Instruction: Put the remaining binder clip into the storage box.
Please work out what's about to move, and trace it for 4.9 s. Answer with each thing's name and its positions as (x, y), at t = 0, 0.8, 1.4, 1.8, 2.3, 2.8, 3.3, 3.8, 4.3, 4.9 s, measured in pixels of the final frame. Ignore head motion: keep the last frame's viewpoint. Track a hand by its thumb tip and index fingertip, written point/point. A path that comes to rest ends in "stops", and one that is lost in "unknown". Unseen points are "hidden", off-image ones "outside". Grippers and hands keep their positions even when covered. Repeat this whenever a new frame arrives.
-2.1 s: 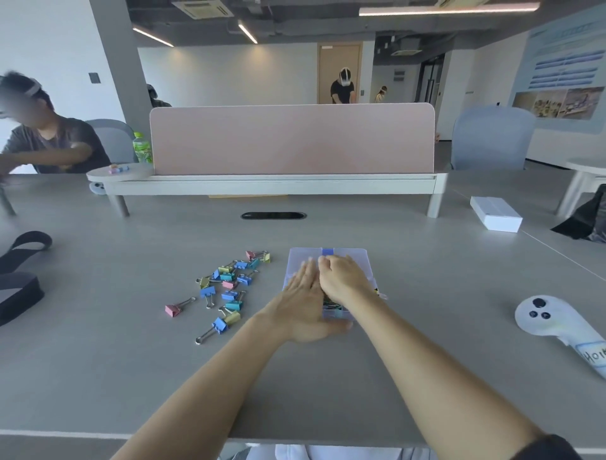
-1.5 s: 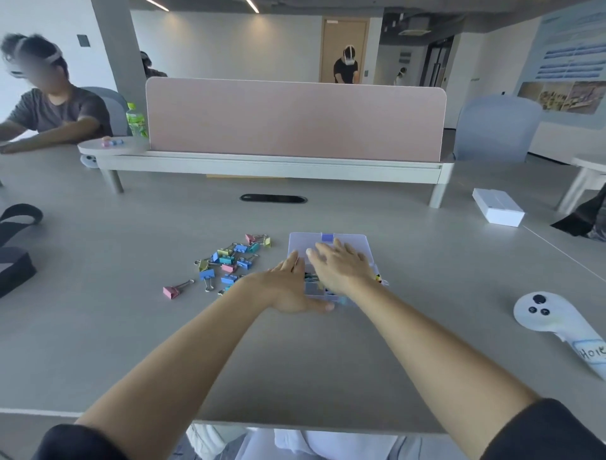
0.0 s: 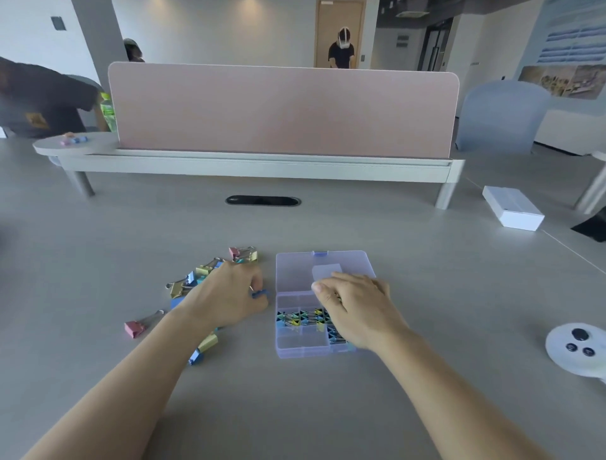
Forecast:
small blue binder clip: (259, 293) (300, 294) hidden hidden hidden hidden hidden hidden hidden hidden
teal binder clip: (204, 284) (204, 284) (204, 284) (204, 284) (204, 284) (204, 284) (204, 281) (207, 280) (272, 291) (274, 298)
left hand: (262, 294)/(253, 292) (311, 293)/(303, 292) (266, 298)/(293, 285) (208, 271)/(223, 263) (216, 269)/(232, 266) (192, 274)/(206, 257) (212, 282)/(219, 282) (210, 284)/(213, 277) (270, 284)/(279, 277) (290, 300)/(297, 297)
right hand: (320, 282)/(327, 309) (305, 302)/(308, 287) (306, 306)/(290, 302) (315, 301)/(304, 308) (319, 304)/(305, 314) (323, 303)/(330, 322) (316, 301)/(305, 306) (318, 300)/(306, 298) stops

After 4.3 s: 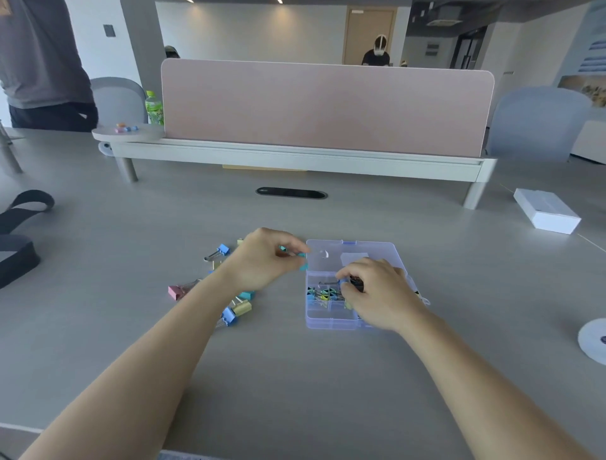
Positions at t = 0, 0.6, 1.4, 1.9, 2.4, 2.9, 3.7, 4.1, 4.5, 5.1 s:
teal binder clip: (303, 267) (304, 273) hidden hidden (312, 280) stops
yellow binder clip: (244, 244) (244, 244) (244, 244) (244, 244) (253, 240) (260, 238) (337, 269) (337, 281) hidden hidden
left hand: (301, 259)/(310, 254) (319, 276)/(326, 275) (314, 277)/(330, 276) (312, 277)/(330, 282) (256, 241)/(252, 250) (263, 242)/(268, 225) (324, 262)/(325, 268) (317, 272)/(322, 271) (297, 274)/(324, 279) (300, 278)/(324, 284)

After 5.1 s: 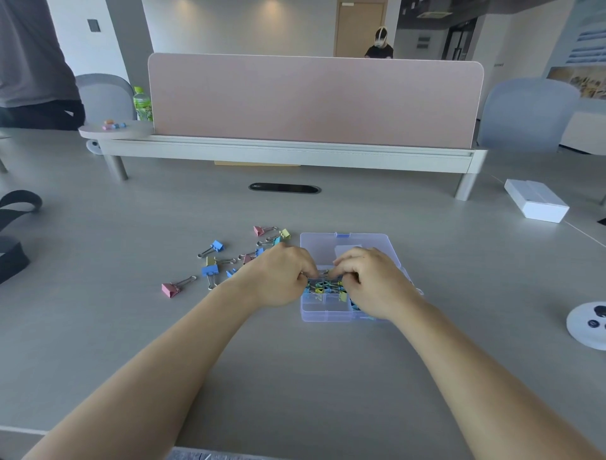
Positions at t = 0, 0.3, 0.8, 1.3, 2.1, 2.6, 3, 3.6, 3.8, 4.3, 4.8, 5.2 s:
blue binder clip: (210, 269) (210, 269) hidden hidden (294, 256) (303, 266) (309, 274) hidden hidden hidden (309, 274) (309, 274)
left hand: (294, 272)/(318, 277) (294, 269)/(314, 275) (234, 261)/(229, 239) (222, 262)/(225, 233) (296, 244)/(296, 243) (315, 259)/(314, 265) (312, 260)/(315, 268) (312, 268)/(316, 273) (313, 269)/(315, 273) (314, 269)/(314, 273) (303, 256)/(301, 262) (294, 262)/(296, 263)
right hand: (349, 271)/(326, 277) (349, 273)/(326, 278) (349, 273)/(327, 279) (348, 271)/(328, 277) (343, 265)/(334, 260) (337, 268)/(329, 269) (345, 268)/(330, 269) (351, 269)/(330, 271) (352, 271)/(330, 274) (349, 271)/(329, 275) (351, 266)/(332, 269) (352, 267)/(329, 268)

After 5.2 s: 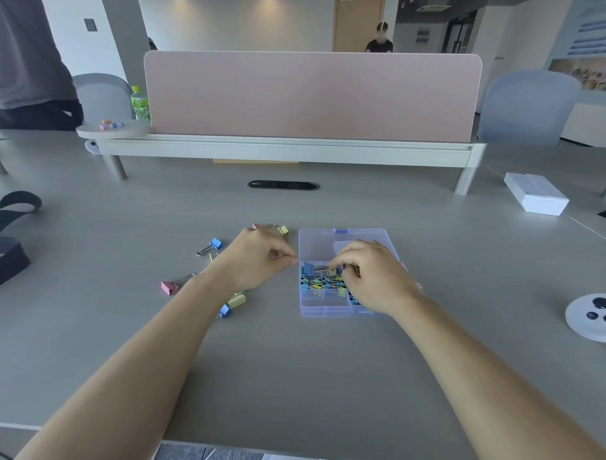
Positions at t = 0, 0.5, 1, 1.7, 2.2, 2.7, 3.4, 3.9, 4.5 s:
blue binder clip: (229, 276) (229, 276) (199, 287) (309, 256) (324, 248) (316, 233) (319, 234) (375, 271) (375, 268)
left hand: (292, 258)/(295, 259) (265, 266)/(261, 261) (216, 293)/(227, 269) (299, 250)/(306, 239) (317, 252)/(316, 238) (316, 245)/(317, 236) (320, 243)/(309, 239) (311, 275)/(316, 240) (308, 272)/(317, 244)
right hand: (350, 262)/(328, 264) (343, 263)/(322, 263) (342, 265)/(323, 266) (332, 267)/(325, 257) (334, 255)/(336, 255) (345, 237)/(349, 234) (338, 244)/(337, 245) (398, 244)/(384, 245) (402, 250)/(392, 254)

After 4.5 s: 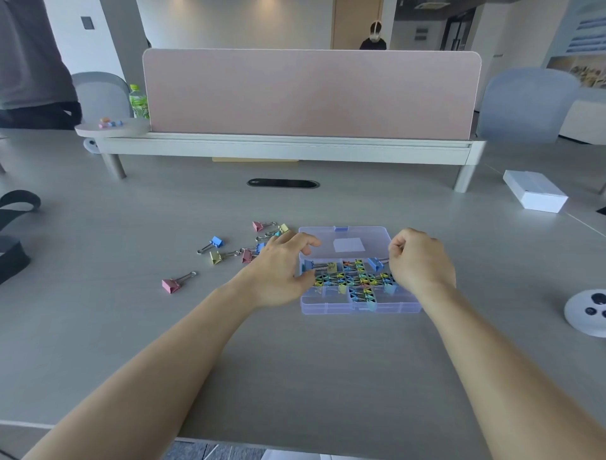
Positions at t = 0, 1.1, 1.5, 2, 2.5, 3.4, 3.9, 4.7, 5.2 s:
translucent purple storage box: (354, 270) (352, 268) (343, 270) (331, 271) stops
pink binder clip: (247, 256) (247, 254) (247, 253) hidden hidden (334, 255) (366, 245) (360, 264) hidden
left hand: (309, 269)/(317, 242) (274, 245)/(278, 229) (245, 252)/(257, 246) (237, 255)/(251, 241) (231, 246)/(252, 229) (334, 260)/(340, 231) (349, 266)/(343, 249) (355, 283)/(350, 262) (354, 284)/(353, 266)
right hand: (402, 247)/(392, 252) (396, 256)/(394, 260) (387, 259)/(381, 262) (376, 260)/(359, 258) (386, 253)/(370, 254) (340, 245)/(330, 255) (355, 246)/(353, 241) (369, 260)/(355, 266) (371, 259)/(360, 267)

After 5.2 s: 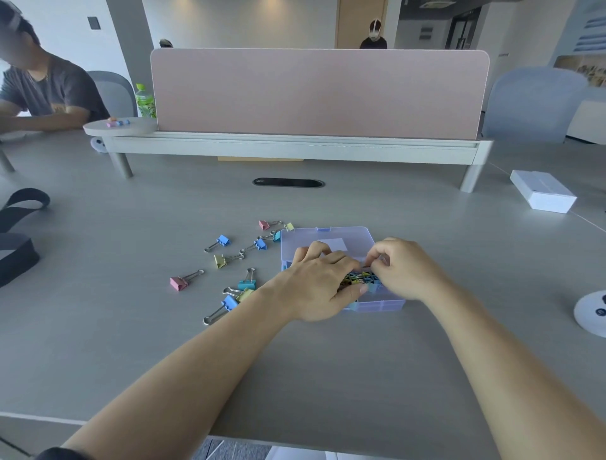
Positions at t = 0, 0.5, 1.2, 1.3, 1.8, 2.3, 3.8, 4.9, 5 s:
teal binder clip: (246, 285) (246, 285) (246, 285) (246, 285) (272, 267) (304, 246) (363, 267) hidden hidden
left hand: (361, 283)/(360, 265) (362, 284)/(359, 266) (254, 272)/(252, 264) (256, 278)/(254, 265) (258, 270)/(265, 247) (312, 258)/(315, 232) (369, 297)/(368, 268) (374, 309)/(374, 268) (376, 309)/(374, 269)
right hand: (378, 259)/(367, 266) (380, 257)/(371, 267) (376, 248)/(363, 253) (375, 248)/(363, 253) (395, 236)/(377, 239) (349, 242)/(342, 244) (382, 255)/(376, 255) (377, 252)/(363, 257) (376, 255)/(364, 261)

